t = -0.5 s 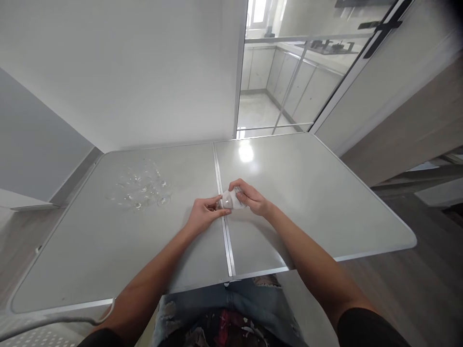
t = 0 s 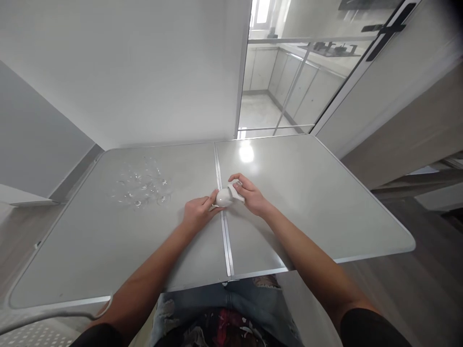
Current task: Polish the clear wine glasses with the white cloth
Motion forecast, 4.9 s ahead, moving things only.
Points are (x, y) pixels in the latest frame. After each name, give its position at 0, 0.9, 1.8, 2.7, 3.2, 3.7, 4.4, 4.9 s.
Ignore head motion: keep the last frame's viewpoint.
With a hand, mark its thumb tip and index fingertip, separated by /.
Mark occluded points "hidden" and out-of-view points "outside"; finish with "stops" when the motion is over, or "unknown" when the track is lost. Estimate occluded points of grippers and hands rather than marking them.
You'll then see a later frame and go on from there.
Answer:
white cloth: (232, 193) (231, 200) (234, 195) (223, 195) (228, 182) (223, 188) (230, 193) (230, 196)
clear wine glass: (221, 200) (223, 204) (225, 207) (218, 199) (214, 187) (218, 198) (224, 200) (230, 202)
left hand: (225, 208)/(217, 194) (224, 205)/(223, 216) (224, 203)/(218, 218) (220, 207)/(220, 210) (212, 195)/(211, 197) (217, 206)/(217, 209) (222, 206)/(220, 207) (224, 210)/(223, 208)
right hand: (235, 183)/(230, 182) (233, 192)/(228, 194) (238, 186)/(235, 189) (225, 199)/(219, 191) (231, 186)/(227, 176) (224, 198)/(216, 192) (233, 203)/(224, 203) (234, 186)/(227, 190)

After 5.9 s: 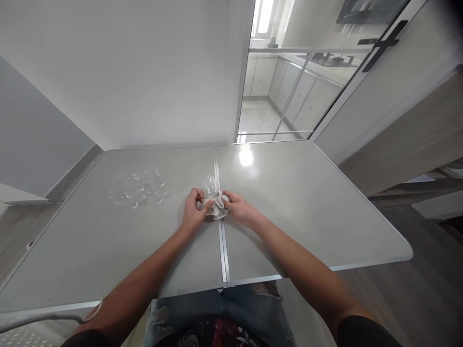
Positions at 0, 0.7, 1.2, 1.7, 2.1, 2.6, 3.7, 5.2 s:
white cloth: (218, 206) (211, 213) (212, 211) (217, 201) (218, 209) (219, 207) (224, 189) (218, 199)
clear wine glass: (210, 191) (203, 195) (206, 195) (205, 194) (206, 193) (209, 193) (217, 198) (208, 198)
left hand: (212, 199)/(203, 203) (202, 197)/(205, 186) (203, 196)/(206, 186) (206, 197)/(206, 185) (206, 198)/(208, 186) (214, 200)/(215, 186) (216, 204)/(209, 196) (207, 197)/(212, 188)
right hand: (217, 198)/(215, 198) (214, 208)/(212, 205) (216, 208)/(213, 204) (218, 205)/(215, 197) (216, 204)/(216, 203) (222, 192)/(216, 198) (237, 182)/(225, 183) (215, 204)/(214, 195)

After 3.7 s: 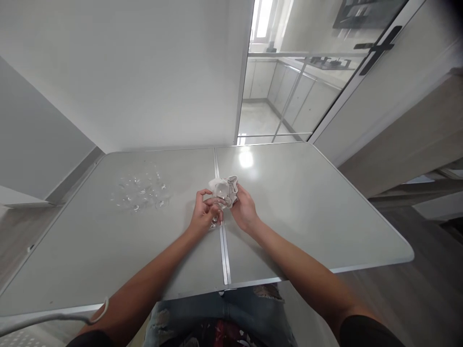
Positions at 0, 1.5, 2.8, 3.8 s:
white cloth: (224, 191) (219, 200) (229, 187) (223, 199)
clear wine glass: (218, 200) (208, 200) stops
left hand: (216, 206)/(210, 198) (207, 198)/(213, 190) (211, 199)/(195, 189) (217, 205)/(202, 189)
right hand: (237, 184)/(225, 185) (215, 206)/(215, 197) (230, 189)/(228, 182) (218, 205)/(217, 193)

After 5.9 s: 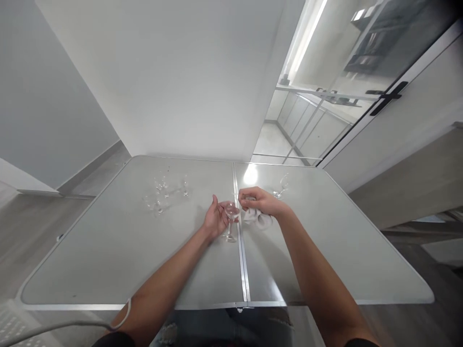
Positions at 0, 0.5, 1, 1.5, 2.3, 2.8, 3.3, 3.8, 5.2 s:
white cloth: (257, 215) (246, 210) (240, 210) (248, 203) (251, 217) (251, 210) (249, 211) (252, 216) (248, 212)
clear wine glass: (231, 218) (229, 214) (218, 207) (232, 208) (240, 224) (243, 217) (244, 214) (242, 222) (240, 213)
left hand: (221, 197)/(234, 205) (242, 214)/(232, 205) (230, 203)/(222, 198) (238, 217)/(230, 202) (243, 219)/(242, 225) (244, 218)/(242, 218) (244, 222)/(240, 210) (241, 212)/(242, 229) (233, 217)/(234, 221)
right hand: (238, 201)/(242, 206) (247, 214)/(245, 193) (247, 211)/(243, 205) (255, 209)/(253, 200) (257, 214)/(244, 200) (256, 202)/(247, 192) (254, 201)/(246, 193) (258, 204)/(247, 195) (250, 215)/(239, 209)

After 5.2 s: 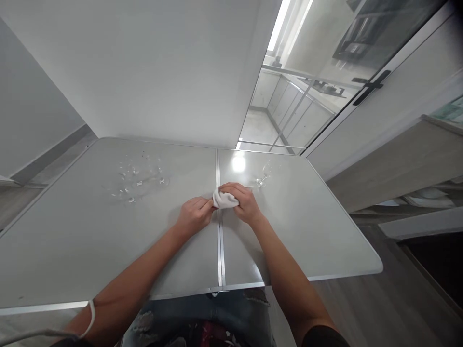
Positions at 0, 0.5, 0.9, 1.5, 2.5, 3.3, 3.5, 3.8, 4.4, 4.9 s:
white cloth: (225, 200) (229, 199) (227, 195) (221, 198) (216, 220) (211, 218) (209, 203) (218, 224) (210, 201) (212, 209)
clear wine glass: (219, 201) (219, 190) (218, 191) (216, 192) (204, 195) (200, 196) (199, 196) (199, 201) (201, 193) (192, 191)
left hand: (211, 206)/(212, 209) (216, 200)/(215, 204) (207, 206)/(206, 212) (213, 200)/(209, 205) (209, 201)/(206, 186) (208, 201)/(204, 189) (209, 198)/(204, 190) (206, 212)/(204, 195) (209, 198)/(204, 186) (202, 195)/(190, 181)
right hand: (227, 203)/(216, 197) (238, 189)/(223, 185) (214, 208)/(204, 196) (232, 188)/(215, 190) (209, 205)/(209, 213) (201, 208)/(207, 215) (203, 208)/(207, 210) (209, 209)/(213, 214) (207, 205)/(209, 205) (212, 195)/(211, 199)

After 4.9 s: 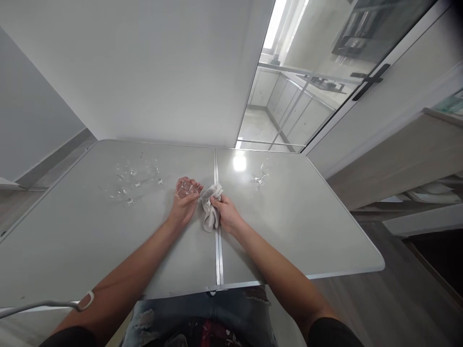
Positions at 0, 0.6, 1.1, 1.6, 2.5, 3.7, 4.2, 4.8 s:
white cloth: (211, 208) (230, 192) (222, 193) (219, 190) (222, 196) (219, 195) (223, 197) (214, 203)
clear wine glass: (190, 191) (214, 196) (205, 216) (205, 218) (202, 213) (201, 211) (201, 200) (206, 201)
left hand: (199, 195)/(188, 182) (217, 207)/(214, 190) (210, 197)/(217, 203) (214, 199)/(213, 208) (211, 197)/(211, 206) (208, 195)/(209, 202) (197, 187)/(199, 192) (202, 189)/(203, 191)
right hand: (209, 195)/(210, 198) (231, 192)/(230, 193) (225, 199)/(219, 196) (221, 191)/(225, 200) (223, 191)/(228, 202) (224, 189)/(226, 200) (230, 192)/(222, 193) (209, 206)/(206, 189)

